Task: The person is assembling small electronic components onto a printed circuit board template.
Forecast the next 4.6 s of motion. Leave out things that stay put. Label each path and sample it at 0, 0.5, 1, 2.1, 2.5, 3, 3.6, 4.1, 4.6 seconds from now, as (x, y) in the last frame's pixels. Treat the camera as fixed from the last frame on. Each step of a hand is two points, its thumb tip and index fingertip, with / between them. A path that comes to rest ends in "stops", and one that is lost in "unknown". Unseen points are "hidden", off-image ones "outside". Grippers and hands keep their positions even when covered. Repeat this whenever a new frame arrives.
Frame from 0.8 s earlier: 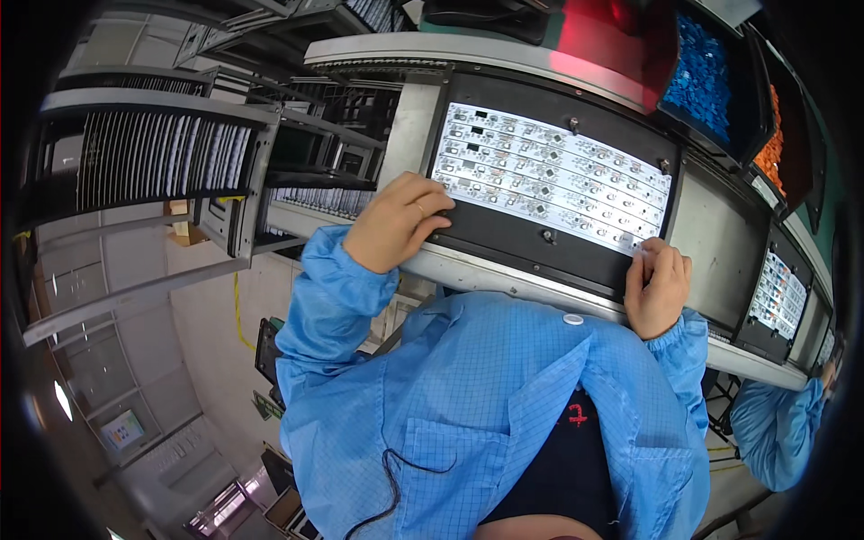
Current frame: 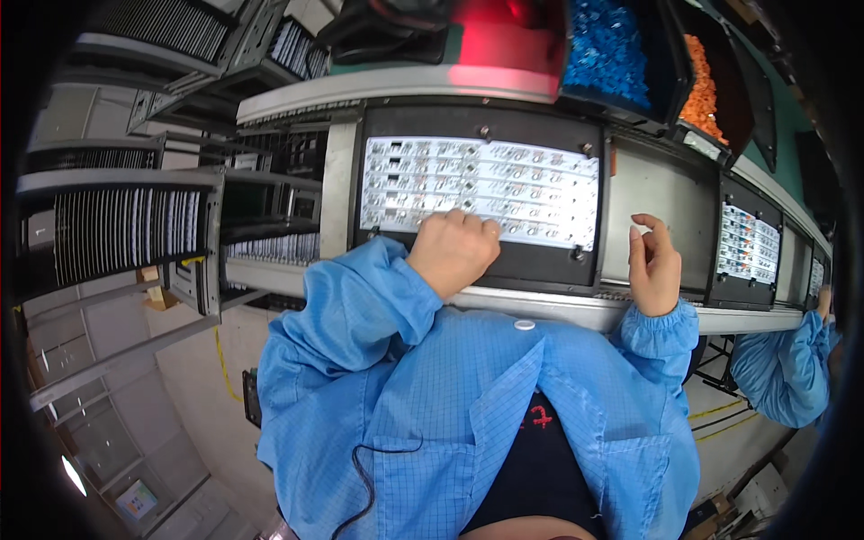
small blue components: hidden hidden (624, 28) (455, 151) (452, 151) (449, 150) (446, 149) (418, 166) (418, 166)
small orange components: hidden hidden (698, 68) (565, 199) (578, 221) (568, 217) (556, 212) stops
black carrier with white circuit board: (479, 192) (499, 192) (499, 192) (499, 192) (505, 196) (483, 192) (474, 195) stops
left hand: (483, 245)/(478, 235) (630, 60)/(620, 48) (621, 67)/(616, 52) (459, 157)/(464, 148) (452, 154)/(450, 136) (420, 152)/(424, 136) (437, 158)/(440, 144) (399, 137)/(396, 138) (351, 144)/(354, 146)
right hand: (638, 230)/(637, 219) (681, 86)/(684, 65) (688, 72)/(686, 57) (571, 200)/(560, 198) (590, 205)/(581, 200) (614, 172)/(599, 158) (649, 170)/(636, 160) (631, 185)/(618, 183) (593, 201)/(587, 197)

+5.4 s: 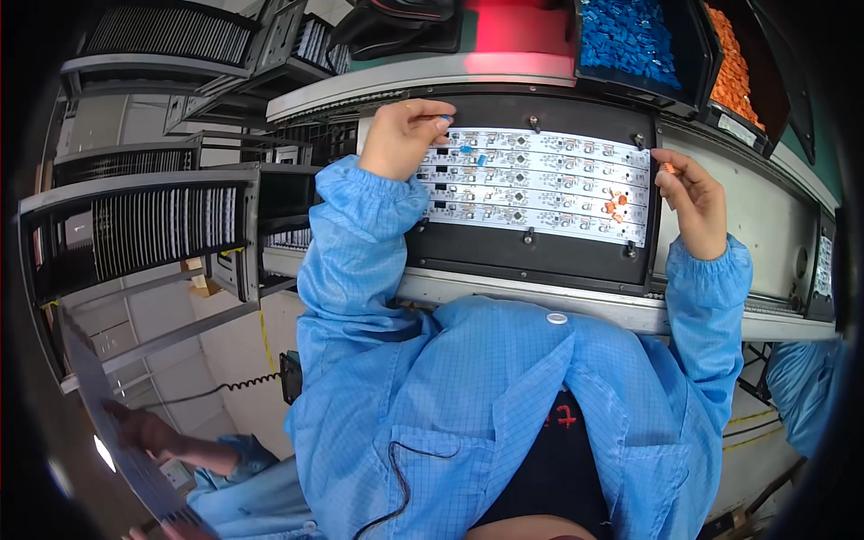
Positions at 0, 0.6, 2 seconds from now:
left hand: (442, 118)/(450, 112) (462, 128)/(466, 123) (480, 144)/(488, 133)

